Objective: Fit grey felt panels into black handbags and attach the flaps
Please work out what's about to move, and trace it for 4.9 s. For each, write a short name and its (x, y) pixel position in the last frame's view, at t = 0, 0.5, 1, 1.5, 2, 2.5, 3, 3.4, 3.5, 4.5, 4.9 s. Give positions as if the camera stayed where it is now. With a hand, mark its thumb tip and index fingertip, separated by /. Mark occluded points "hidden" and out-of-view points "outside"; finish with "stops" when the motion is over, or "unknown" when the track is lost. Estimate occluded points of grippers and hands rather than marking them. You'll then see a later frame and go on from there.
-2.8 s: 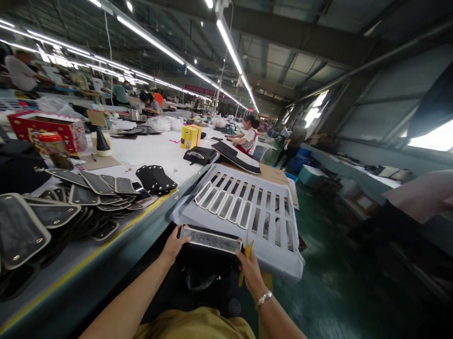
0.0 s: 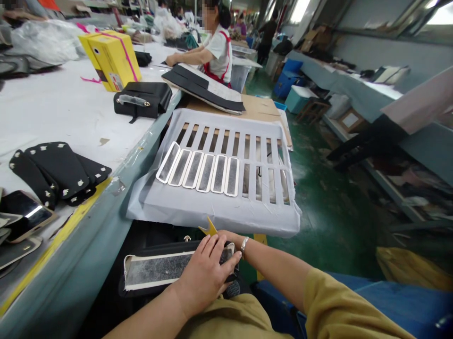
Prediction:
black handbag with grey felt panel: (177, 273) (176, 274) (176, 275) (175, 276) (173, 274) (175, 272) (177, 271) (180, 271) (180, 271) (182, 278) (171, 291)
yellow plastic scraper: hidden (206, 231) (218, 228) (245, 258) (249, 251) (247, 248) (247, 246) (248, 246) (248, 245) (254, 273) (250, 251)
left hand: (231, 284)/(241, 254) (231, 278)/(238, 253) (232, 282)/(237, 256) (230, 281)/(236, 257) (226, 278)/(232, 255) (227, 274)/(227, 234) (229, 273)/(226, 228) (229, 273)/(226, 235) (230, 273)/(226, 237) (229, 275)/(223, 240) (206, 299)/(197, 256)

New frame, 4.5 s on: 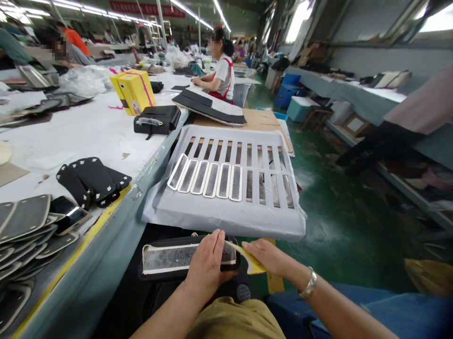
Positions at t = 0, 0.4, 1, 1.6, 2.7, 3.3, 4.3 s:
black handbag with grey felt panel: (190, 264) (181, 269) (179, 265) (180, 265) (180, 259) (178, 259) (189, 259)
yellow plastic scraper: (252, 261) (248, 242) (185, 238) (176, 239) (156, 234) stops
left hand: (230, 263)/(224, 232) (209, 276)/(202, 240) (117, 248)/(153, 238) (127, 246)/(160, 240) (116, 247)/(151, 242) (121, 244)/(150, 241) (137, 257)/(148, 251)
right hand: (239, 247)/(244, 260) (237, 225)/(241, 239) (164, 230)/(178, 232) (156, 232)/(170, 235) (132, 240)/(146, 240) (134, 242)/(148, 241) (135, 247)/(150, 243)

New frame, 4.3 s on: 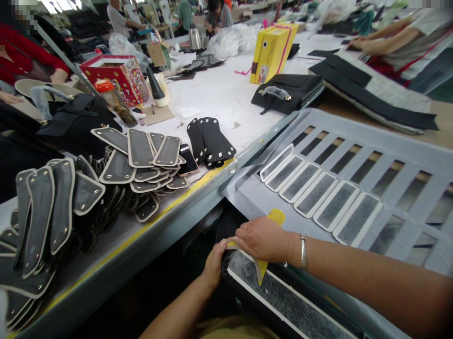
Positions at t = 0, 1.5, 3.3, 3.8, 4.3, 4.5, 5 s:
black handbag with grey felt panel: (283, 305) (272, 310) (271, 310) (261, 322) (264, 312) (271, 322) (280, 323)
yellow plastic scraper: (261, 245) (251, 238) (249, 228) (221, 229) (208, 243) (233, 240) outside
left hand: (226, 246)/(232, 242) (226, 254)/(238, 240) (217, 256)/(229, 236) (214, 260)/(231, 238) (214, 250)/(227, 234) (218, 257)/(230, 237) outside/(299, 284)
right hand: (234, 241)/(243, 243) (240, 241)/(255, 218) (232, 220)/(238, 208) (209, 224)/(216, 212) (195, 251)/(192, 228) (225, 237)/(225, 219) outside

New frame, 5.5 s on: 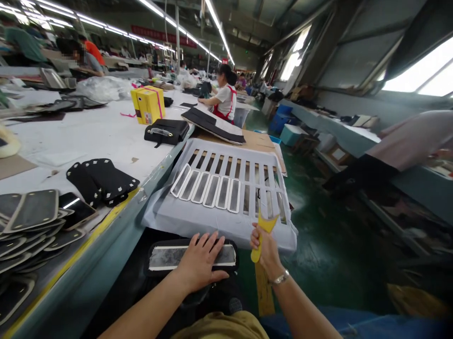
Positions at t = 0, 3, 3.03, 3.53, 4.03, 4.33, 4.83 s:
black handbag with grey felt panel: (193, 266) (189, 271) (189, 272) (186, 269) (189, 272) (187, 265) (181, 264)
yellow plastic scraper: hidden (236, 232) (237, 232) (161, 216) (153, 216) (153, 214) (150, 210)
left hand: (228, 273)/(225, 239) (226, 277)/(223, 241) (224, 277)/(220, 241) (142, 264)/(147, 241) stops

